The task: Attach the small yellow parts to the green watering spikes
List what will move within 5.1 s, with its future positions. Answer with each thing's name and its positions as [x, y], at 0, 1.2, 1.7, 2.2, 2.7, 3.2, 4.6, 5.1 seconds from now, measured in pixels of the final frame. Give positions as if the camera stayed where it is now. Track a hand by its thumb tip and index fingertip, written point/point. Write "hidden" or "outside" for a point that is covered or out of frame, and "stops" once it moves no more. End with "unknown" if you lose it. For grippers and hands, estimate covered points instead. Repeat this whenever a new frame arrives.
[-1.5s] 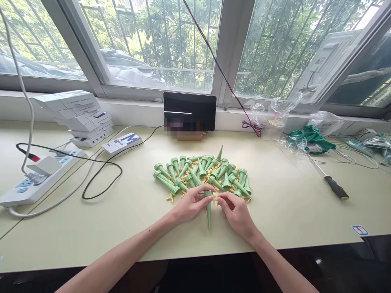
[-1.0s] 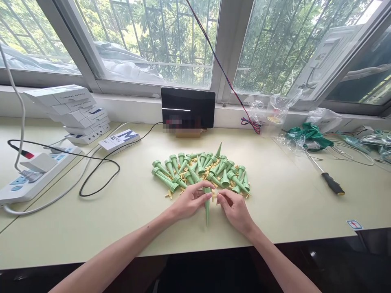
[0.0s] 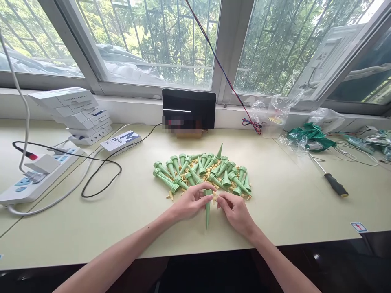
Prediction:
left hand: [215, 196]/[217, 193] [214, 195]/[216, 194] [215, 197]/[217, 192] [216, 204]/[218, 196] [215, 205]/[215, 199] stops

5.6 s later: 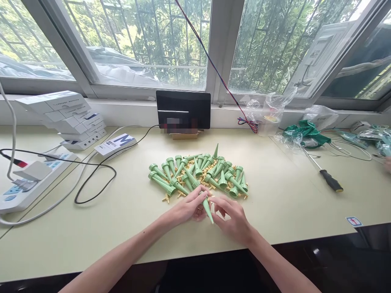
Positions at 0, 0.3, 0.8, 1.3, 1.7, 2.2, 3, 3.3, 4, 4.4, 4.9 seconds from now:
green watering spike: [206, 206] [211, 208] [239, 195] [250, 172] stops
left hand: [209, 191]/[211, 199] [211, 196]/[210, 205] [213, 204]/[212, 208] [213, 211]/[210, 212] [213, 213]/[210, 212] [214, 213]/[209, 213] [214, 214]/[210, 213] [214, 214]/[211, 214] [215, 212]/[211, 214] [200, 185]/[209, 187] [200, 184]/[203, 182]
right hand: [213, 212]/[207, 203] [213, 213]/[206, 207] [239, 195]/[237, 196] [248, 172]/[246, 175] [242, 173]/[241, 172] [244, 173]/[243, 166] [248, 182]/[247, 183] [242, 188]/[242, 187] [250, 188]/[248, 186] [216, 205]/[211, 204] [214, 204]/[212, 204]

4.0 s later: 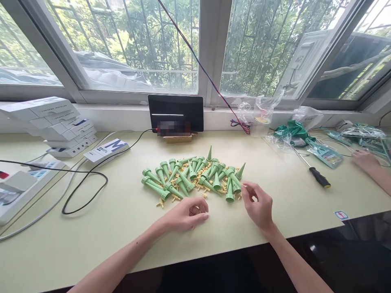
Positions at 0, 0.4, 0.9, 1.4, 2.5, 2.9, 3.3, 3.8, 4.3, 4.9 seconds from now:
green watering spike: hidden [197, 193] [199, 193] [199, 193] [197, 191] [191, 196] [191, 197] stops
left hand: [209, 215]/[206, 217] [194, 189]/[204, 190] [193, 187]/[197, 185] [193, 186]/[199, 181] [191, 184]/[196, 177] [187, 181]/[192, 179] [189, 181]/[194, 182] stops
right hand: [244, 189]/[242, 187] [211, 208]/[205, 207] [208, 207]/[206, 207] [209, 207]/[208, 210] [209, 203]/[207, 206] [208, 198]/[204, 195] [206, 199]/[205, 202] [202, 182]/[202, 184] [209, 193]/[208, 195] [208, 191]/[206, 193]

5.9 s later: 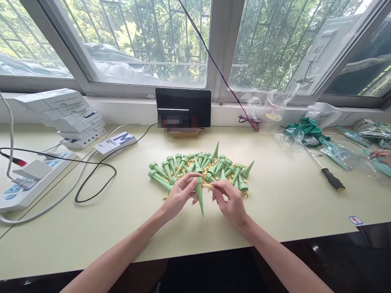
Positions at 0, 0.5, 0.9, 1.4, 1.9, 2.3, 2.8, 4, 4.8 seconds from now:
green watering spike: [200, 195] [200, 197] [201, 197] [201, 197] [200, 200] stops
left hand: [198, 179]/[203, 177] [201, 183]/[204, 179] [203, 186]/[203, 181] [203, 187]/[203, 182] [204, 186]/[204, 185] [203, 189]/[205, 185] [203, 192]/[205, 187] [203, 192]/[206, 187] [203, 189]/[203, 192]
right hand: [214, 190]/[210, 188] [213, 191]/[208, 189] [212, 191]/[208, 190] [210, 188]/[210, 199] [208, 191]/[209, 199] [209, 189]/[212, 204] [209, 190]/[214, 205] [208, 190]/[212, 204] [206, 193]/[208, 203]

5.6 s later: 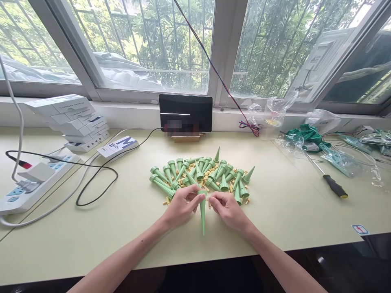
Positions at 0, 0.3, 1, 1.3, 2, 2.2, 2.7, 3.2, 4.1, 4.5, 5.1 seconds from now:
green watering spike: [203, 211] [203, 208] [202, 212] [203, 209] [202, 212] [202, 213] [202, 210] [203, 212] [202, 212] [205, 203] [205, 202]
left hand: [205, 195]/[203, 200] [206, 196]/[206, 195] [205, 197]/[204, 200] [206, 198]/[206, 196] [204, 196]/[204, 201] [205, 197]/[205, 200] [205, 198]/[207, 196] [205, 197]/[205, 201] [205, 196]/[202, 204] [207, 193]/[210, 185] [205, 193]/[208, 187]

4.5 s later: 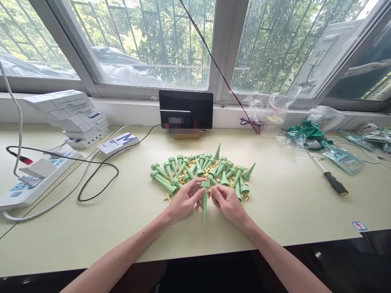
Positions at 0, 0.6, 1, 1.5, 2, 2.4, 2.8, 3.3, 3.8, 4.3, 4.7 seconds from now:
green watering spike: [205, 199] [205, 198] [205, 197] [206, 202] [207, 207] stops
small yellow valve: [210, 191] [210, 191] [210, 190] [209, 191] [212, 197] stops
left hand: [206, 189]/[210, 181] [205, 189]/[207, 183] [206, 189]/[207, 185] [206, 191]/[206, 189] [207, 195]/[210, 190] [202, 189]/[205, 188] [199, 186]/[199, 191] [201, 189]/[200, 194] stops
right hand: [212, 188]/[214, 200] [212, 188]/[213, 199] [212, 188]/[214, 200] [211, 191]/[214, 203] [215, 187]/[215, 193] [215, 188]/[214, 194] [217, 175]/[215, 177] [220, 176]/[220, 177] [220, 179]/[221, 179] [218, 180]/[218, 180] [218, 180]/[216, 180]

